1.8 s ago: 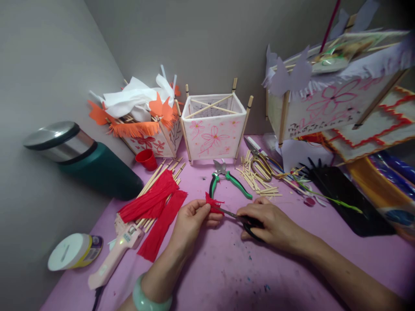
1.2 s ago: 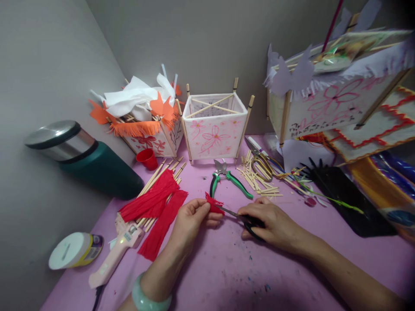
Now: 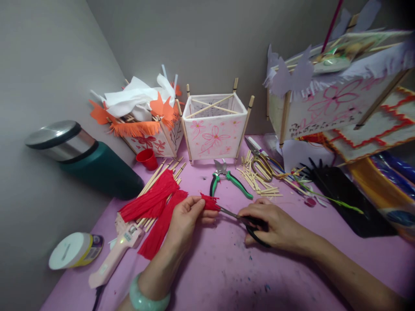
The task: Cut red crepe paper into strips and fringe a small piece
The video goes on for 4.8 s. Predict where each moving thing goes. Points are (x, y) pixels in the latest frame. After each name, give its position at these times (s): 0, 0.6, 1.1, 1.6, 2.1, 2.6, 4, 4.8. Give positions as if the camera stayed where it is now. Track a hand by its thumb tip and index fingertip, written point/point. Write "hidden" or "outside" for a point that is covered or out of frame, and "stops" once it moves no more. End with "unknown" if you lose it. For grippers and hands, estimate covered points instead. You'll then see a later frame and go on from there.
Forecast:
left hand: (211, 198)/(207, 204) (213, 199)/(209, 204) (212, 198)/(209, 204) (215, 203)/(209, 204) (216, 203)/(211, 205) (215, 202)/(210, 205) (218, 204)/(215, 209) (212, 199)/(207, 204)
right hand: (241, 245)/(239, 224) (241, 242)/(239, 224) (241, 235)/(238, 223) (241, 238)/(239, 223) (241, 237)/(239, 224) (241, 237)/(239, 223) (241, 234)/(238, 223) (241, 246)/(239, 224)

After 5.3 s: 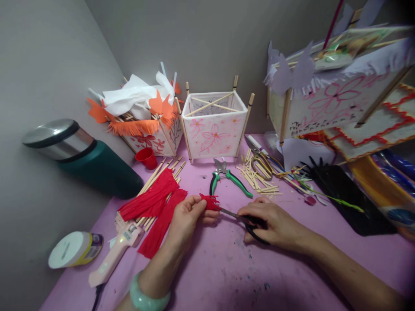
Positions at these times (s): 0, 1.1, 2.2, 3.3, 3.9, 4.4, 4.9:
right hand: (241, 241)/(239, 223) (241, 239)/(239, 223) (239, 239)/(238, 222) (240, 237)/(238, 222) (239, 237)/(239, 223) (240, 233)/(239, 222) (239, 233)/(238, 221)

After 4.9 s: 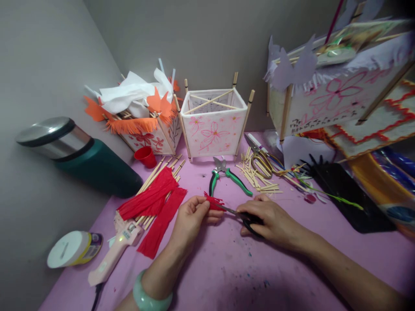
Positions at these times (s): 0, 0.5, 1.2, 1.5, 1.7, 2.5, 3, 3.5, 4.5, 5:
left hand: (216, 200)/(211, 204) (216, 200)/(211, 205) (209, 197)/(203, 200) (210, 197)/(204, 201) (211, 198)/(204, 201) (211, 197)/(204, 201) (211, 199)/(202, 200) (215, 200)/(209, 203) stops
right hand: (238, 231)/(237, 220) (239, 231)/(237, 219) (241, 240)/(239, 220) (241, 239)/(238, 220) (241, 237)/(238, 220) (240, 232)/(238, 220) stops

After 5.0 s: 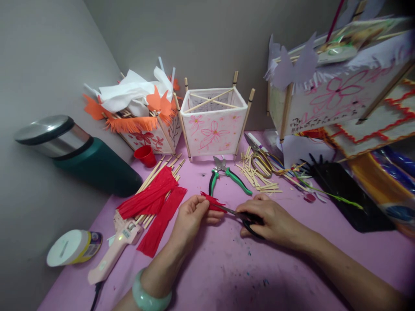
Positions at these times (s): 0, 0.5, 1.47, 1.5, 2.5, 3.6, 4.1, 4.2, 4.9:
black-handled scissors: (243, 216) (242, 216) (243, 216) (243, 216) (275, 215) stops
small red crepe paper piece: (213, 203) (213, 203) (211, 201) (210, 201) (207, 209) (227, 229) (225, 234) (228, 232) (233, 211)
left hand: (214, 198)/(210, 203) (214, 197)/(209, 206) (209, 194)/(206, 202) (209, 194)/(206, 201) (205, 200)/(205, 204) (229, 224)/(230, 222) (231, 221)/(224, 222) (231, 221)/(225, 222) (220, 206)/(218, 210)
right hand: (239, 232)/(237, 219) (239, 231)/(237, 219) (239, 229)/(236, 218) (239, 228)/(236, 217) (210, 218)/(217, 214) (232, 207)/(235, 216) (219, 213)/(226, 214) (224, 209)/(228, 213) (238, 195)/(234, 203)

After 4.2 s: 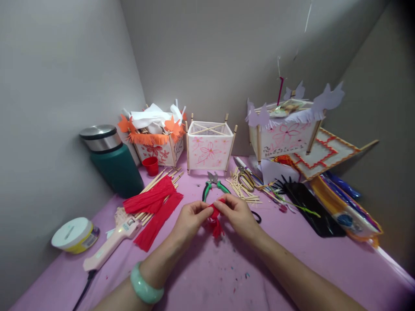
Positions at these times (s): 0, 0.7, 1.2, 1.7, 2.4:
small red crepe paper piece: (216, 220) (221, 205) (207, 211) (213, 215) (223, 218)
left hand: (219, 208)/(214, 214) (211, 198)/(209, 207) (213, 200)/(210, 214) (216, 205)/(214, 217) (218, 213)/(221, 213)
right hand: (214, 201)/(217, 208) (225, 192)/(222, 200) (212, 215)/(207, 207) (216, 207)/(218, 211) (216, 205)/(220, 210)

